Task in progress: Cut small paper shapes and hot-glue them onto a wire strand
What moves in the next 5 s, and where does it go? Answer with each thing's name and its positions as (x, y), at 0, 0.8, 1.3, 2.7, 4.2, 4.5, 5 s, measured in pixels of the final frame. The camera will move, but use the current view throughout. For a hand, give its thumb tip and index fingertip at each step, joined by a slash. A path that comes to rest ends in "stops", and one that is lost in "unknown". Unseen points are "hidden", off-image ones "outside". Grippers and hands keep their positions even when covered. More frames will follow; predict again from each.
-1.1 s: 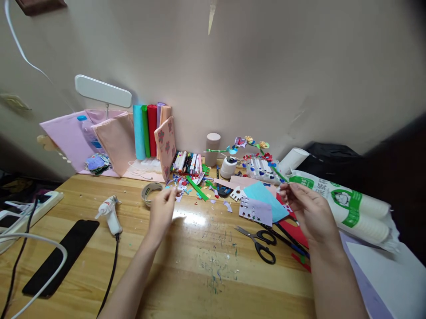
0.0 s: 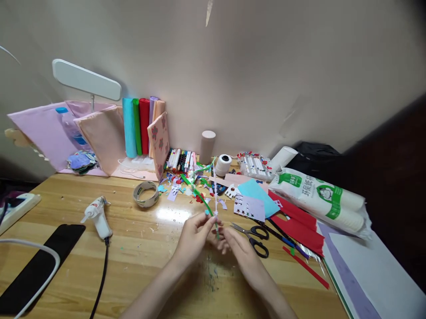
green wire garland with paper flowers: (200, 183) (181, 181) stops
black-handled scissors: (254, 237) (251, 217) (211, 184) (211, 185) (209, 188) stops
left hand: (218, 217)/(221, 225) (183, 216)/(187, 224) (182, 216)/(185, 226) (186, 218)/(189, 226) stops
right hand: (227, 230)/(220, 233) (249, 221)/(250, 218) (217, 183)/(204, 198) (212, 185)/(205, 199) (210, 188)/(202, 204) (209, 189)/(207, 202) (202, 193)/(205, 202)

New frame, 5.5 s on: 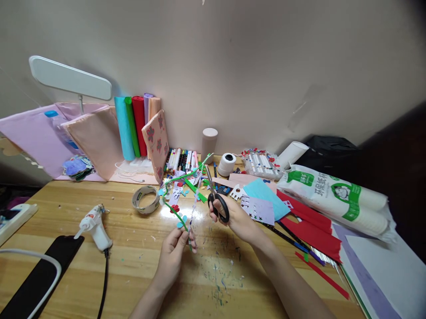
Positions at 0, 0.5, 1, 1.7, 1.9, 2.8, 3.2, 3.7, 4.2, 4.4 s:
green wire garland with paper flowers: (180, 187) (179, 186) (183, 189) (181, 187) (181, 187) (182, 188) (186, 188) (191, 190) (184, 188) (187, 190)
black-handled scissors: (215, 198) (226, 187) (220, 195) (238, 186) (227, 197) (216, 197) (216, 196) (223, 194) (229, 213) (223, 239)
left hand: (189, 230)/(192, 240) (188, 231)/(191, 240) (191, 232)/(194, 241) (192, 231)/(194, 240) (192, 231)/(194, 240) (193, 233)/(195, 242) (195, 234)/(197, 243) (199, 236)/(201, 246) (192, 229)/(195, 236) (193, 230)/(197, 236)
right hand: (213, 197)/(211, 210) (228, 184)/(218, 201) (227, 187)/(207, 212) (239, 179)/(222, 195) (231, 189)/(213, 214) (218, 192)/(206, 211) (217, 192)/(204, 212) (223, 187)/(211, 203) (235, 199)/(227, 213) (221, 238)/(230, 243)

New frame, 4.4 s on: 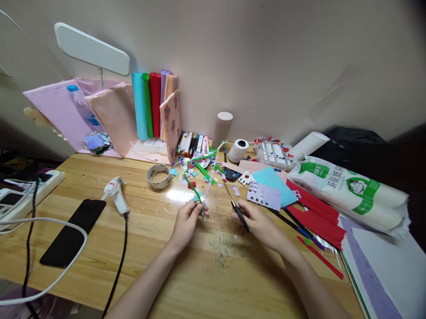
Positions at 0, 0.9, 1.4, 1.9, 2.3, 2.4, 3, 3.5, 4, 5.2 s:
green wire garland with paper flowers: (199, 168) (194, 158) (245, 165) (265, 166) (307, 177) (314, 173) (286, 144) (280, 145) (275, 143) (303, 138)
black-handled scissors: (235, 207) (243, 210) (248, 211) stops
left hand: (203, 204)/(206, 209) (187, 197)/(190, 204) (237, 193)/(230, 204) (264, 207)/(262, 210) (297, 208)/(294, 211) (301, 208)/(300, 209) (263, 183)/(268, 183) (257, 174)/(260, 175) (257, 172)/(262, 174) (242, 155)/(241, 153)
right hand: (229, 212)/(237, 218) (248, 215)/(248, 214) (316, 189)/(318, 171) (271, 215)/(265, 206) (297, 213)/(296, 206) (304, 210)/(304, 204) (309, 163)/(307, 161) (295, 156)/(295, 158) (292, 156)/(293, 157) (345, 157)/(336, 153)

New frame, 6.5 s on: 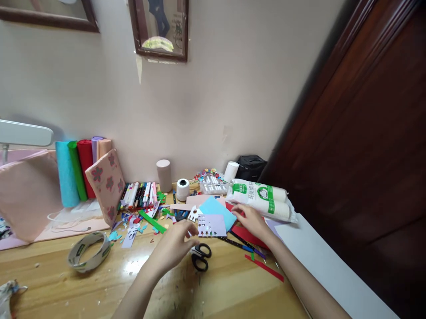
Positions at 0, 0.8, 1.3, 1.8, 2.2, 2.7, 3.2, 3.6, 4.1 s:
black-handled scissors: (198, 254) (198, 254) (198, 254) (198, 254) (198, 254) (196, 259) (184, 245) (184, 241) (184, 241)
lilac paper with punched holes: (212, 226) (215, 226) (207, 216) stops
left hand: (198, 236)/(198, 235) (223, 233)/(222, 235) (224, 244)/(229, 244) (201, 248)/(202, 232) (166, 234)/(158, 219) (147, 248)/(148, 232) (171, 247)/(170, 236) (249, 258)/(253, 248) (248, 235)/(249, 235)
right hand: (235, 212)/(231, 212) (254, 249)/(251, 249) (252, 261)/(249, 261) (231, 244)/(229, 243) (207, 242)/(204, 244) (192, 248)/(188, 249) (195, 245)/(193, 238) (273, 244)/(272, 243) (266, 247)/(268, 248)

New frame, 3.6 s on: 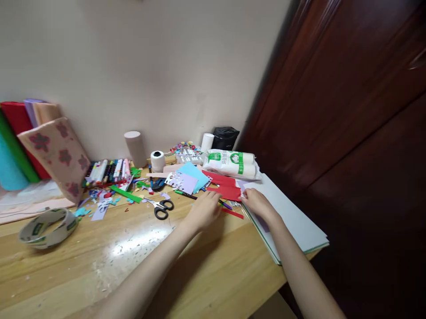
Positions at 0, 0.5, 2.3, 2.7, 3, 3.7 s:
thin bare wire strand: hidden (233, 196) hidden (227, 194) (227, 203) (265, 246)
left hand: (217, 207)/(221, 200) (218, 192)/(220, 193) (185, 209)/(181, 184) (200, 204)/(194, 187) (229, 195)/(237, 200) (257, 225)/(270, 232)

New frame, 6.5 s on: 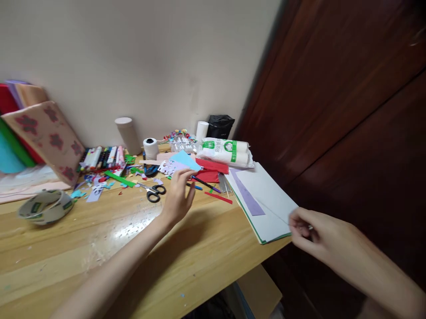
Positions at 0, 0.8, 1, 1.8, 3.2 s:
thin bare wire strand: (266, 207) (142, 191) (146, 192) (144, 190) (147, 201)
left hand: (193, 185)/(197, 175) (87, 215)/(95, 214) (94, 216)/(102, 214) (140, 223)/(148, 222) (145, 247)/(145, 262)
right hand: (297, 233)/(304, 235) (183, 182)/(185, 182) (184, 179)/(184, 177) (156, 202)/(145, 210) (144, 237)/(139, 236)

